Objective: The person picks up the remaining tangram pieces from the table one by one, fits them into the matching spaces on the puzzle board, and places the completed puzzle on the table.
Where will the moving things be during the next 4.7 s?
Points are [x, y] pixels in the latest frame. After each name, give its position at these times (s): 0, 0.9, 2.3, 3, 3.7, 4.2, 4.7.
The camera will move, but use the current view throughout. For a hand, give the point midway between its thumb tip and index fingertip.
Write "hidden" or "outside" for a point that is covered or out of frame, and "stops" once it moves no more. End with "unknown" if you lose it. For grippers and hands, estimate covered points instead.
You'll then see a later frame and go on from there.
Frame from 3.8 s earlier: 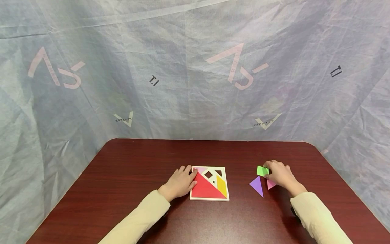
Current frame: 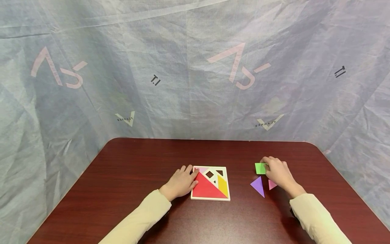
green square tangram piece: [261, 169] [252, 170] [229, 175] [220, 174] [213, 174] [211, 173] [210, 174]
right hand: [264, 165] [255, 167] [231, 170] [222, 169] [215, 169] [212, 169] [211, 170]

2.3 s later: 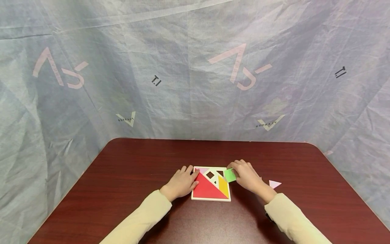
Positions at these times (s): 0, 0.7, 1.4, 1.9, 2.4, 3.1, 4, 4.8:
green square tangram piece: [230, 176] [220, 175] [214, 174] [211, 174] stops
right hand: [231, 170] [223, 170] [216, 170] [213, 170] [211, 171] stops

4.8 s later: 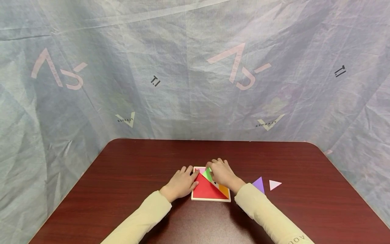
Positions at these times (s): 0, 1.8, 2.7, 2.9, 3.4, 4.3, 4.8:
right hand: [209, 172] [210, 177] [209, 176] [209, 176] [208, 177] [211, 175] [221, 173]

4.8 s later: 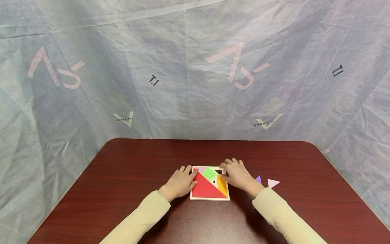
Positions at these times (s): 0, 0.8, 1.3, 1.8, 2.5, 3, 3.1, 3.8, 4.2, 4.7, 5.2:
right hand: [220, 173] [241, 173] [256, 175] [266, 179] [270, 184] [270, 186] [270, 186] [269, 185] [269, 183] [272, 186] [274, 185]

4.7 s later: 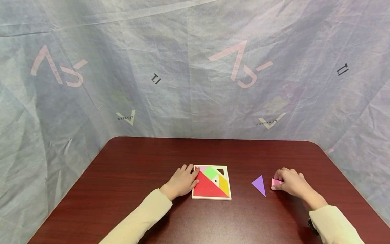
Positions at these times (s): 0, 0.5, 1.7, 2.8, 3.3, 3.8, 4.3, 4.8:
small pink triangle tangram piece: [275, 182] [276, 182] [271, 183] [270, 179] [266, 175] [260, 173] [254, 173] [244, 175]
right hand: [275, 185] [276, 185] [275, 182] [275, 179] [269, 175] [263, 173] [256, 174] [246, 173]

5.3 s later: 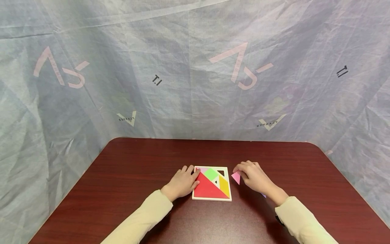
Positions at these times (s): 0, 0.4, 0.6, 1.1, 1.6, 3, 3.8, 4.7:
small pink triangle tangram piece: [236, 177] [232, 178] [228, 179] [221, 179] [217, 179] stops
right hand: [238, 173] [233, 174] [229, 175] [222, 175] [218, 175] stops

